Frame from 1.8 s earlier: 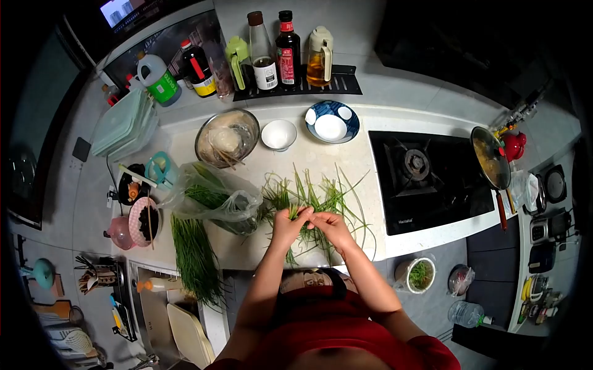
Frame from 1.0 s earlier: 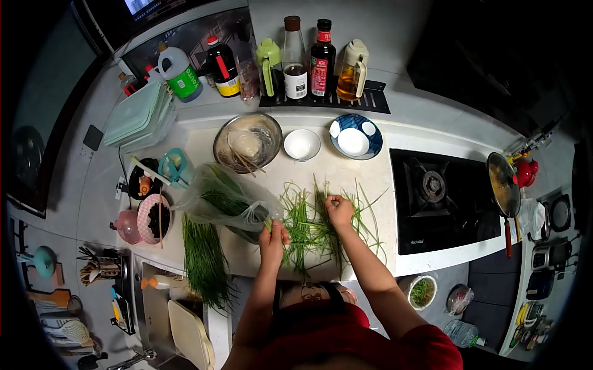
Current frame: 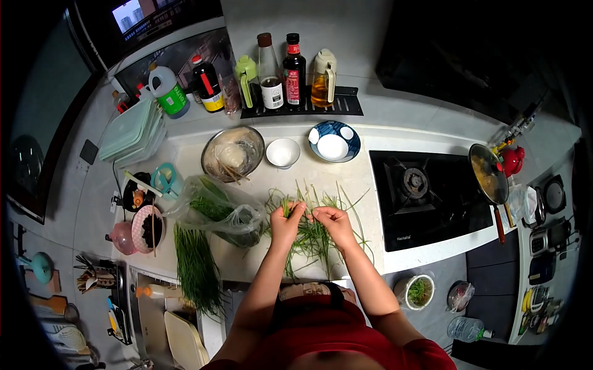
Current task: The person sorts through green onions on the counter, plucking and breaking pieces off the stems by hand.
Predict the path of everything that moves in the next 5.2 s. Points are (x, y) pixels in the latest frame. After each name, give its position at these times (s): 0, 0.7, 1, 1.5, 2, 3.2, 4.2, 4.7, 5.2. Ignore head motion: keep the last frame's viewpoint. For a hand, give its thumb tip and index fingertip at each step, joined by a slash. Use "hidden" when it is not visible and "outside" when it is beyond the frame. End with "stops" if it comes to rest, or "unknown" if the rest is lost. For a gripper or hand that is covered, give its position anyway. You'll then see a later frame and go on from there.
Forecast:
small bunch of green onions: (288, 212) (295, 216) (291, 214) (299, 220) (289, 215) (293, 218) stops
left hand: (302, 204)/(302, 205) (311, 212)/(308, 211) (301, 206)/(300, 211) (312, 217)/(309, 216) (303, 209)/(300, 214) (306, 212)/(307, 213) (313, 211)/(313, 212) (307, 207)/(314, 207) (313, 212)/(313, 212)
right hand: (315, 214)/(313, 211) (317, 220)/(313, 218) (318, 222)/(314, 222) (318, 222)/(316, 222) (321, 226)/(317, 228) (321, 223)/(313, 228) (324, 219)/(317, 219) stops

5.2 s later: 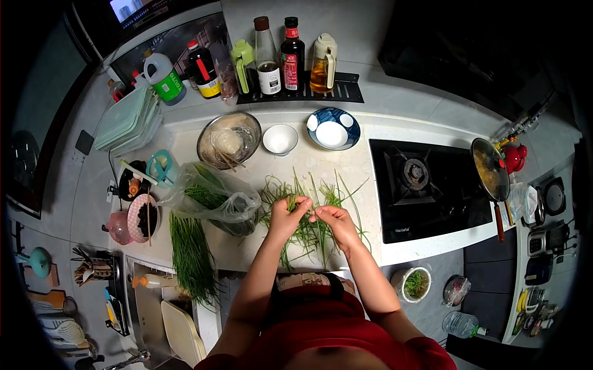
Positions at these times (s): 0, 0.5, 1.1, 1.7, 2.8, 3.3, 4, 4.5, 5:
small bunch of green onions: (291, 204) (277, 198) (286, 204) (248, 208) (286, 211) (293, 210) (286, 201) (296, 206) (302, 211)
left hand: (309, 202)/(309, 202) (285, 189)/(286, 192) (300, 199)/(302, 202) (248, 197)/(258, 206) (303, 205)/(301, 203) (312, 209)/(311, 207) (298, 194)/(291, 193) (315, 206)/(313, 205) (316, 212)/(314, 210)
right hand: (318, 211)/(313, 212) (320, 214)/(315, 220) (320, 213)/(314, 220) (337, 225)/(336, 219) (310, 212)/(307, 209) (317, 213)/(315, 211) (325, 218)/(319, 219) (323, 215)/(316, 217) (327, 207)/(322, 207)

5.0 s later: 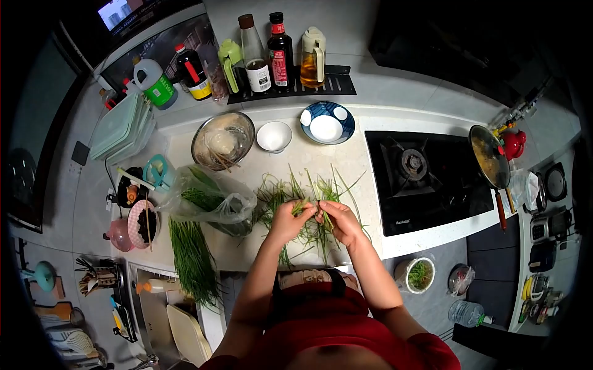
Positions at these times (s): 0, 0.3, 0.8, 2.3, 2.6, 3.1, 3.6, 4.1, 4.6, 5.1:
small bunch of green onions: (297, 209) (265, 202) (290, 205) (284, 198) (286, 202) (272, 202) (290, 208) (285, 205) (280, 201) (288, 203)
left hand: (312, 209)/(310, 207) (276, 194)/(272, 194) (308, 201)/(304, 204) (304, 191)/(303, 194) (307, 196)/(310, 196) (288, 195)/(290, 197) (310, 205)/(310, 204) (297, 200)/(292, 199) (294, 196)/(290, 201) (303, 200)/(303, 203)
right hand: (323, 203)/(318, 204) (328, 201)/(326, 200) (316, 210)/(313, 209) (318, 212)/(322, 208) (315, 208)/(313, 203) (325, 202)/(321, 201) (317, 209)/(312, 209) (320, 212)/(315, 213) stops

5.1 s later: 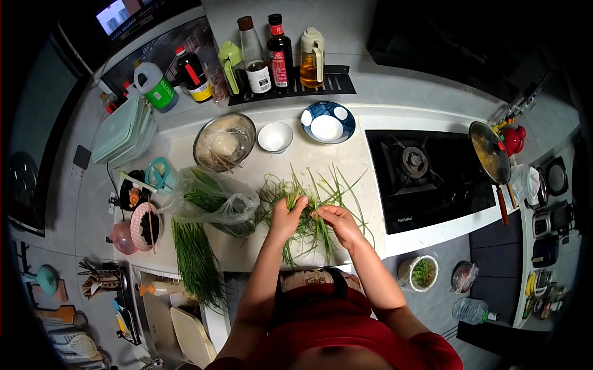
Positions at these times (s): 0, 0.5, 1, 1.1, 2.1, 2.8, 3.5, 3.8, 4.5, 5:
small bunch of green onions: (291, 202) (293, 204) (272, 191) (279, 191) (279, 200) (261, 201) (267, 200) (252, 205) (245, 214) (270, 207)
left hand: (306, 199)/(305, 202) (309, 205)/(306, 204) (283, 188)/(278, 186) (288, 191)/(283, 188) (297, 194)/(300, 200) (276, 192)/(277, 197) (273, 193)/(280, 199) (256, 200)/(260, 202) (251, 209)/(253, 207) (287, 203)/(283, 200)
right hand: (320, 211)/(315, 213) (322, 211)/(317, 211) (330, 213)/(323, 215) (332, 210)/(324, 213) (325, 207)/(319, 208) (335, 210)/(334, 206) (317, 219)/(316, 219) (336, 214)/(336, 213) (311, 205)/(316, 202) (306, 204)/(309, 202)

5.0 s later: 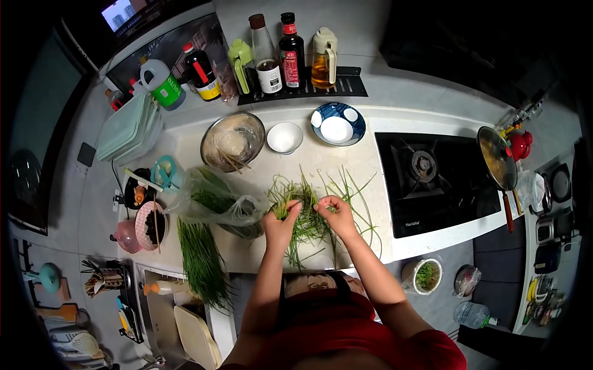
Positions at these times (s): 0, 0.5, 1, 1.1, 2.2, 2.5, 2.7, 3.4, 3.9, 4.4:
small bunch of green onions: (281, 211) (301, 204) (300, 201) (304, 205) (308, 206) (278, 204) (255, 209) (256, 213) (283, 191) (293, 194)
left hand: (298, 207)/(294, 203) (313, 201)/(308, 200) (317, 202)/(313, 201) (323, 207)/(321, 207) (324, 205)/(321, 205) (286, 196)/(294, 205) (258, 199)/(268, 206) (271, 207)/(269, 204) (296, 188)/(294, 190) (312, 191)/(315, 192)
right hand: (317, 207)/(319, 205) (327, 211)/(325, 210) (331, 211)/(323, 211) (331, 211)/(323, 210) (328, 216)/(324, 214) (322, 231)/(318, 228) (334, 225)/(333, 220) (312, 193)/(312, 193) (325, 220)/(324, 214) (325, 203)/(323, 196)

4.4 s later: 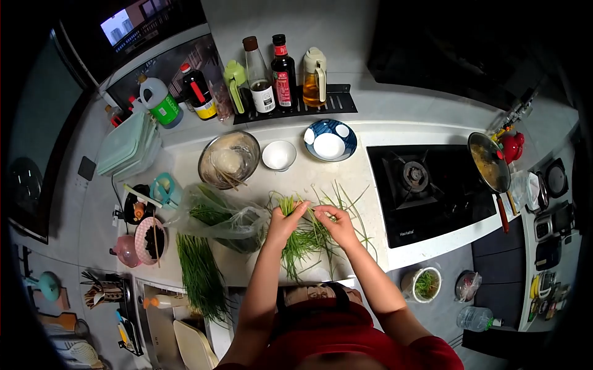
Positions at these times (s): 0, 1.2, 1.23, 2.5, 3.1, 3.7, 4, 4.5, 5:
small bunch of green onions: (287, 208) (283, 208) (286, 210) (288, 202) (271, 215) (246, 228) (254, 229) (261, 230) (265, 237)
left hand: (305, 205)/(308, 206) (295, 207)/(289, 206) (298, 209)/(292, 208) (299, 201)/(293, 199) (281, 206)/(287, 209) (257, 219)/(259, 223) (265, 222)/(268, 223) (272, 223)/(274, 225) (270, 235)/(267, 227)
right hand: (318, 216)/(316, 210) (332, 225)/(327, 227) (332, 225)/(327, 227) (338, 224)/(331, 229) (319, 237)/(317, 238) (343, 222)/(345, 218) (351, 220)/(352, 219) (325, 237)/(323, 229) (302, 238)/(297, 230)

